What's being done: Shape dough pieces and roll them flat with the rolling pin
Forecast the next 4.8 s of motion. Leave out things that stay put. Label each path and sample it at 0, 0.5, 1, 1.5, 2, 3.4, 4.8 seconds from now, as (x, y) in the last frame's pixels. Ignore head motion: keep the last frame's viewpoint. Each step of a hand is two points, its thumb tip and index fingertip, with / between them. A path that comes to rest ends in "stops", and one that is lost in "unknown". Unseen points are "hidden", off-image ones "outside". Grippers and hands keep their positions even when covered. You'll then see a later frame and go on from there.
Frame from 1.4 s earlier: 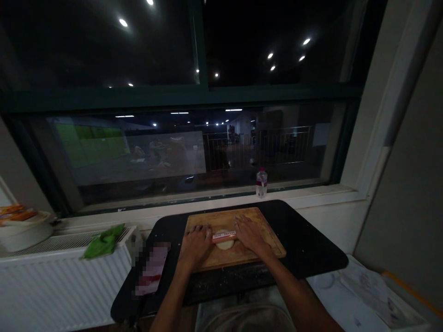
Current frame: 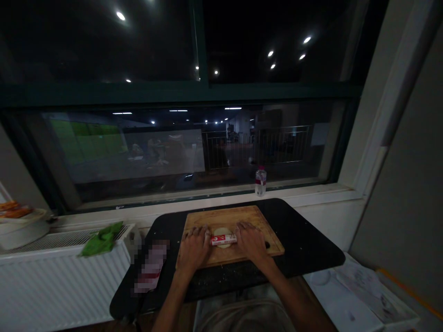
left hand: (206, 236)/(208, 229) (207, 234)/(207, 227) (210, 233)/(213, 232) (215, 228)/(216, 232) (215, 227)/(217, 231) (218, 227)/(217, 230) (218, 228)/(221, 229)
right hand: (237, 228)/(236, 227) (231, 216)/(232, 219) (233, 222)/(232, 223) (230, 223)/(228, 224) (225, 230)/(224, 229) (226, 223)/(228, 227) (226, 223)/(227, 228)

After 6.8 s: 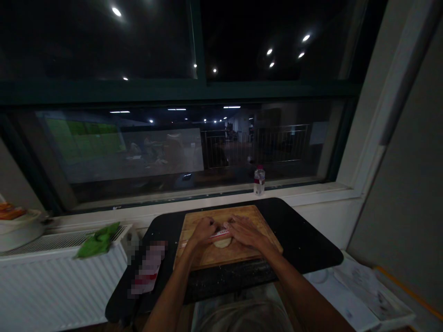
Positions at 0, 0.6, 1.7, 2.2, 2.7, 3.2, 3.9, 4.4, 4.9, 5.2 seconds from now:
left hand: (216, 224)/(215, 231) (217, 223)/(218, 230) (217, 225)/(217, 229) (215, 225)/(215, 229) (215, 225)/(214, 232) (208, 226)/(206, 228) (204, 221)/(203, 220) stops
right hand: (225, 223)/(225, 229) (225, 225)/(225, 230) (228, 227)/(228, 228) (229, 229)/(228, 230) (229, 229)/(229, 231) (230, 230)/(229, 228) (225, 214)/(223, 211) (227, 209)/(224, 210) (227, 212)/(225, 210) (232, 216)/(229, 213)

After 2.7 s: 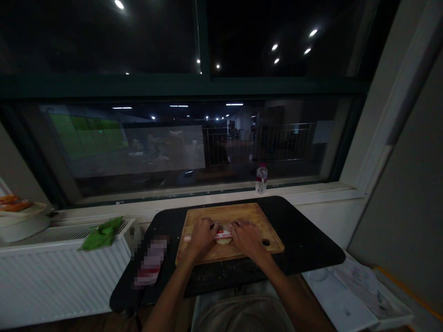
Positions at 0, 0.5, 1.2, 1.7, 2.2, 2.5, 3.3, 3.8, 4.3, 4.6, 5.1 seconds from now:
wooden rolling pin with red and white label: (218, 235) (218, 234) (218, 228) (219, 226) (219, 226) (220, 228) (220, 234) (220, 234) (220, 231) (220, 231) (220, 235)
left hand: (217, 221)/(215, 228) (210, 222)/(208, 224) (206, 217)/(205, 217) (206, 216)/(204, 217) (208, 219)/(204, 219) (206, 218)/(205, 220) (209, 224)/(210, 222) (210, 224)/(210, 223) (213, 228)/(213, 223) (212, 228)/(211, 223) (209, 225)/(210, 224)
right hand: (230, 226)/(231, 228) (232, 227)/(231, 225) (227, 211)/(225, 208) (229, 206)/(226, 207) (229, 209)/(227, 207) (234, 213)/(231, 210) (237, 230)/(236, 227) (238, 229)/(236, 227) (238, 217)/(238, 220) (238, 219)/(238, 222) (239, 234)/(236, 229)

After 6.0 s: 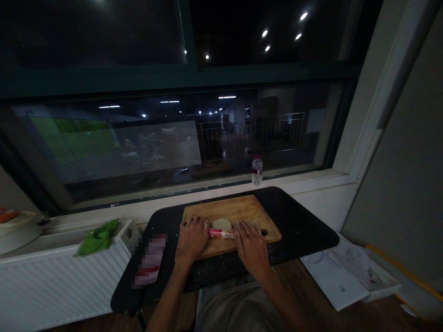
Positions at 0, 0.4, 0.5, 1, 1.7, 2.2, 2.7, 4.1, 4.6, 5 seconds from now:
wooden rolling pin with red and white label: (218, 233) (218, 228) (218, 226) (216, 221) (216, 226) (217, 223) (222, 210) (217, 216) stops
left hand: (207, 223)/(207, 222) (208, 220)/(207, 218) (207, 220)/(207, 216) (203, 212)/(203, 210) (203, 222)/(204, 214) (203, 214)/(206, 208) (213, 231)/(219, 222) (221, 235)/(223, 227) stops
right hand: (238, 232)/(233, 223) (236, 214)/(235, 214) (235, 211)/(234, 211) (233, 207)/(233, 208) (235, 214)/(234, 214) (228, 226)/(228, 220) (229, 214)/(232, 215) (230, 233)/(223, 218) (227, 233)/(223, 220) (230, 237)/(223, 219)

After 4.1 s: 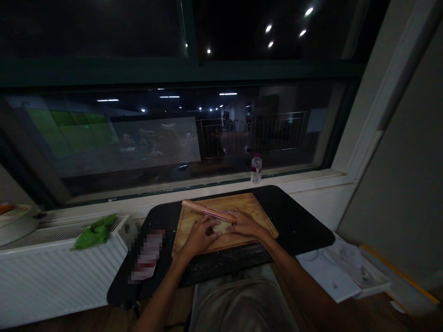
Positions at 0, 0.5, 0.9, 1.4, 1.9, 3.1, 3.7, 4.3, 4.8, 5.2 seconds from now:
wooden rolling pin with red and white label: (215, 213) (214, 213) (215, 213) (214, 213) (215, 217) (217, 226) (215, 220) stops
left hand: (219, 232)/(221, 224) (220, 230)/(221, 224) (219, 231)/(222, 224) (221, 235)/(226, 234) (204, 223)/(209, 223) (202, 223)/(204, 213) (202, 218)/(204, 210) (203, 214)/(202, 210) stops
right hand: (227, 230)/(220, 215) (224, 231)/(221, 217) (227, 234)/(220, 217) (225, 233)/(222, 217) (226, 217)/(222, 214) (235, 215)/(233, 218) (230, 209)/(229, 206) (227, 205)/(226, 201) (228, 206)/(228, 203) (228, 205)/(228, 204)

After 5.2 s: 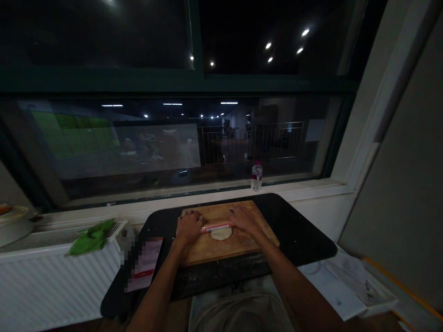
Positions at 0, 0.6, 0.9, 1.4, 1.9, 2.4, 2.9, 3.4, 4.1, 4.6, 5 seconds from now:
wooden rolling pin with red and white label: (215, 227) (215, 229) (216, 233) (216, 236) (216, 229) (214, 225) stops
left hand: (202, 219)/(201, 219) (201, 226)/(201, 224) (200, 228)/(201, 226) (199, 229)/(200, 220) (200, 220)/(198, 213) (198, 214)/(196, 210) stops
right hand: (228, 213)/(227, 213) (231, 219)/(231, 220) (232, 223)/(233, 226) (233, 226)/(233, 227) (231, 215)/(231, 216) (226, 211)/(227, 212) (226, 208)/(228, 209) stops

